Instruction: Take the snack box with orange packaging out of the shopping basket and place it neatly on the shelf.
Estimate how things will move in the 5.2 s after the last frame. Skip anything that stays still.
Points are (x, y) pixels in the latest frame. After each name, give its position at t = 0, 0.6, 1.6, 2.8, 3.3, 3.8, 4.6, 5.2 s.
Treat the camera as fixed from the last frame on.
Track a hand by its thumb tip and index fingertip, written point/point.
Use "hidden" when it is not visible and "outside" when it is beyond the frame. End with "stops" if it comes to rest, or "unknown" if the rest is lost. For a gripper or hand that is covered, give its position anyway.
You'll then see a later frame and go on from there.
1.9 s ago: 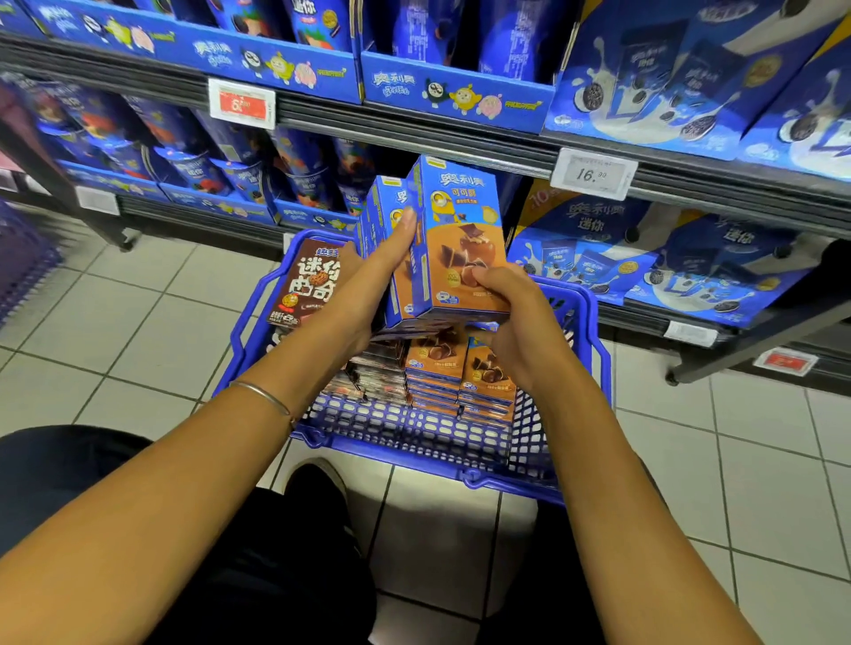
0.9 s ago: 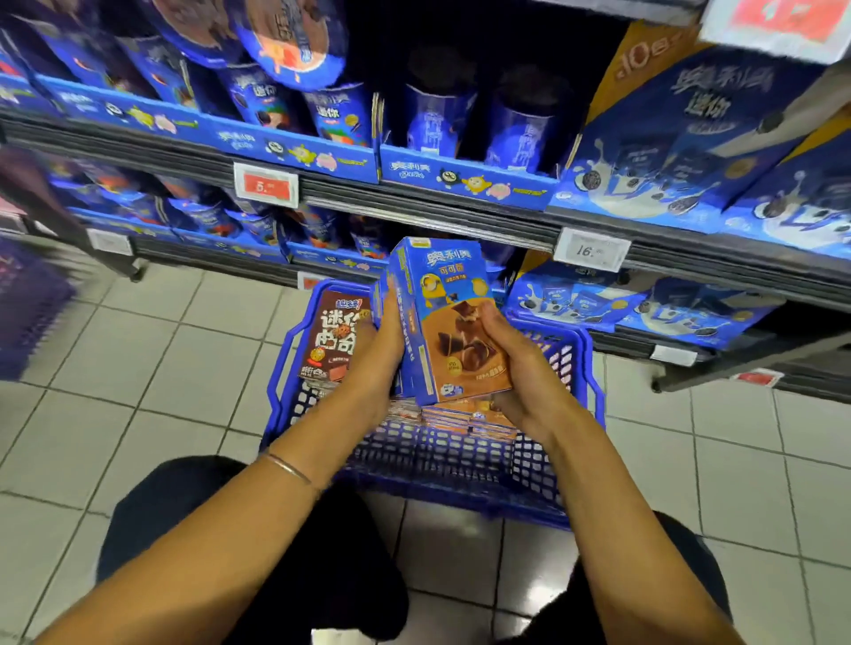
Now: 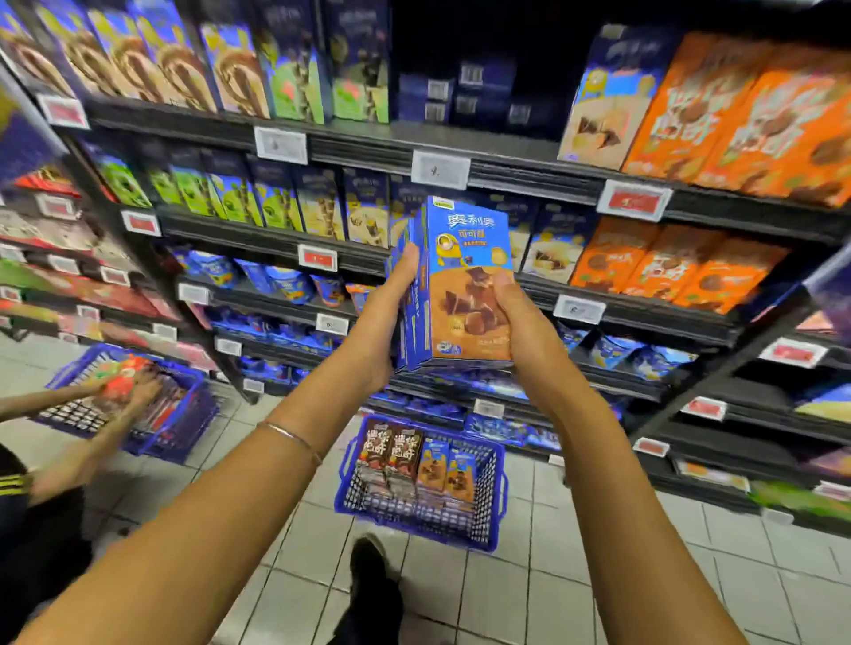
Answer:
blue and orange Oreo box: (464, 283) outside outside outside outside stops
blue and orange Oreo box: (415, 295) outside outside outside outside outside outside outside
left hand: (420, 249)/(448, 268) outside outside outside outside outside outside outside
right hand: (493, 277)/(462, 281) outside outside outside outside outside outside outside

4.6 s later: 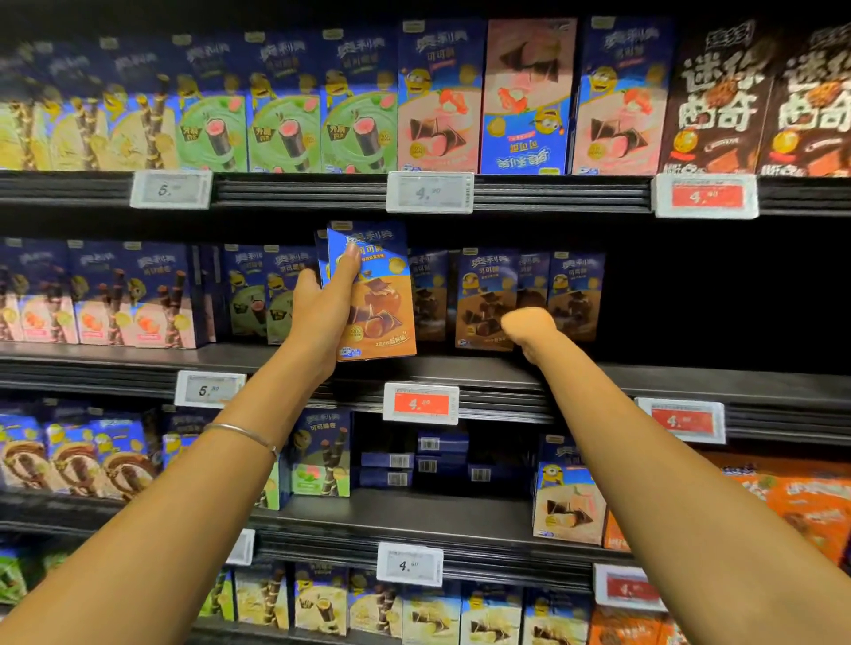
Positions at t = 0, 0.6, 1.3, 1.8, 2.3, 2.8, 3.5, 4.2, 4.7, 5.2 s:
blue and orange Oreo box: (427, 295) (427, 295) (427, 295) (427, 295) (427, 295) (427, 295) (427, 295) (454, 305) (472, 311) (472, 309)
blue and orange Oreo box: (374, 293) (383, 294) (408, 293) (440, 294) (525, 297) (528, 300) (531, 298) (541, 274) hidden hidden
blue and orange Oreo box: (323, 263) (335, 262) (359, 264) (386, 282) (380, 295) (383, 304) (387, 299) (485, 284) (610, 303) (599, 303)
left hand: (350, 245)/(345, 271) (361, 248)/(352, 276) (390, 248)/(372, 272) (377, 245)/(398, 269) (348, 263)/(355, 280) (351, 271)/(364, 288) (354, 263)/(359, 282) (459, 259)/(465, 273) (519, 298)/(507, 224) (518, 300)/(517, 230)
right hand: (511, 321)/(507, 328) (490, 305)/(500, 306) (440, 258)/(441, 283) (453, 297)/(470, 282) (546, 312)/(546, 318) (539, 305)/(561, 290) (532, 294)/(554, 284) (487, 298)/(503, 289) (618, 325)/(625, 315) (601, 311)/(615, 292)

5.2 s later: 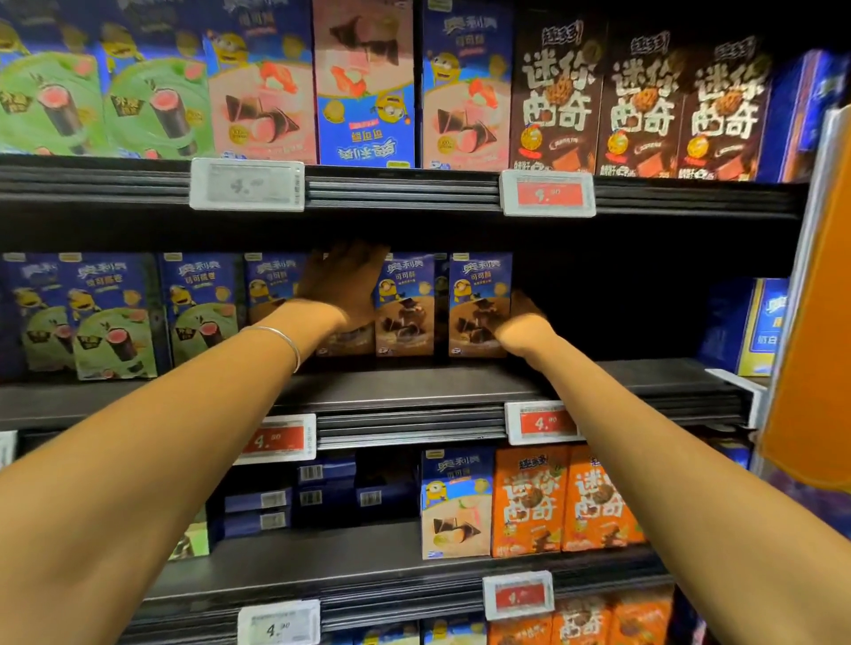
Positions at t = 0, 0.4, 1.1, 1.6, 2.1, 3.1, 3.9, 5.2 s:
left hand: (395, 306)/(388, 231) (389, 312)/(384, 240) (382, 304)/(380, 241) (407, 285)/(375, 246) outside/(367, 622) outside outside outside
right hand: (480, 312)/(493, 292) (473, 311)/(497, 291) (470, 308)/(482, 301) (474, 288)/(486, 287) (491, 588)/(458, 570) outside outside outside

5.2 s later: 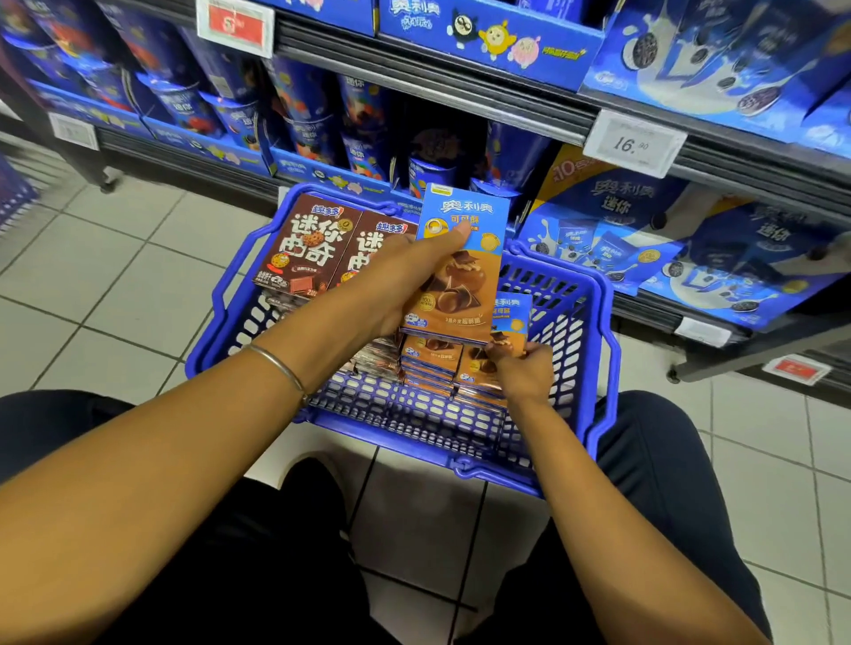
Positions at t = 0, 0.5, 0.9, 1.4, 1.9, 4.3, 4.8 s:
blue and orange Oreo box: (455, 265) (450, 245) (443, 267) (408, 231) (403, 211) hidden (426, 225)
blue and orange Oreo box: (495, 343) (563, 249) (490, 245) (465, 242) (462, 239) hidden (433, 231)
blue and orange Oreo box: (432, 350) (432, 350) (432, 350) (432, 340) (432, 336) hidden (482, 246)
blue and orange Oreo box: hidden (501, 360) (501, 360) (501, 360) (501, 360) (510, 335) (593, 239)
left hand: (468, 231)/(471, 259) (440, 193)/(464, 229) (478, 189)/(508, 226) (464, 222)/(452, 226) (462, 210)/(455, 222) unknown
right hand: (488, 343)/(514, 349) (570, 258)/(557, 276) (499, 250)/(495, 261) (455, 329)/(456, 342) (452, 335)/(471, 324) (518, 330)/(520, 339) (607, 258)/(593, 252)

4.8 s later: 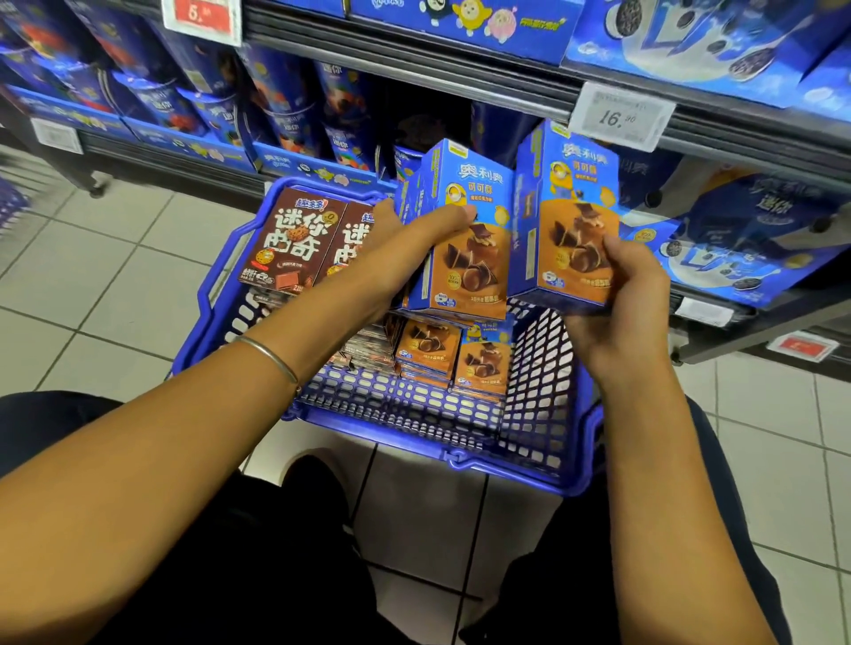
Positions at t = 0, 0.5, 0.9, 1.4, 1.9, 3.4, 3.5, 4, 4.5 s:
blue and orange Oreo box: (403, 213) (400, 215) (376, 182) hidden hidden hidden hidden hidden hidden
blue and orange Oreo box: (416, 219) (417, 221) (391, 189) hidden hidden hidden hidden hidden hidden
blue and orange Oreo box: (467, 233) (443, 230) (411, 201) hidden hidden hidden hidden hidden hidden
blue and orange Oreo box: (568, 217) (499, 215) (473, 158) hidden hidden hidden hidden hidden hidden
left hand: (474, 214)/(430, 208) (462, 176)/(420, 192) (419, 143)/(370, 181) unknown
right hand: (596, 239)/(580, 233) (505, 242)/(486, 230) (476, 199)/(456, 197) unknown

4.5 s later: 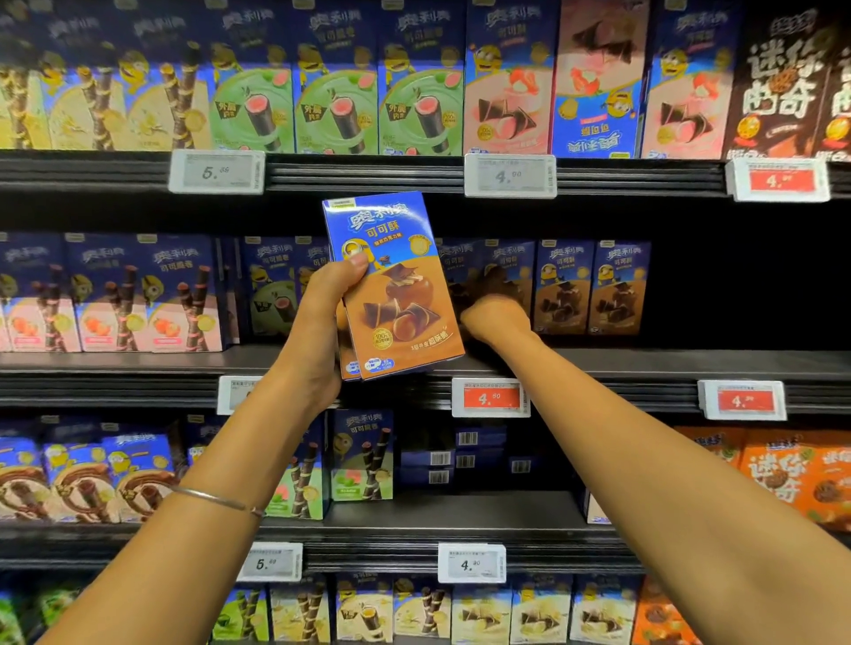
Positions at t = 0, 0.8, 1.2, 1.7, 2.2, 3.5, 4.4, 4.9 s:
blue and orange Oreo box: hidden (398, 291) (408, 296) (432, 290) (448, 295) (516, 287) (589, 292) (569, 290)
blue and orange Oreo box: (395, 285) (509, 280) (576, 289) (578, 294) (552, 291) (643, 279) stops
blue and orange Oreo box: (460, 285) (541, 268) (541, 268) (541, 268) hidden hidden hidden hidden
left hand: (365, 266)/(382, 265) (428, 236)/(403, 251) (411, 261)/(386, 269) (454, 266)/(410, 262) (464, 269)/(421, 264) (497, 231)/(471, 249) (476, 268)/(459, 270) (485, 269)/(472, 276)
right hand: (467, 313)/(487, 284) (465, 285)/(470, 277) (532, 291)/(528, 284) (559, 305)/(581, 314) (552, 312)/(562, 325) (536, 297)/(541, 289) (610, 311)/(613, 320) (587, 305)/(595, 305)

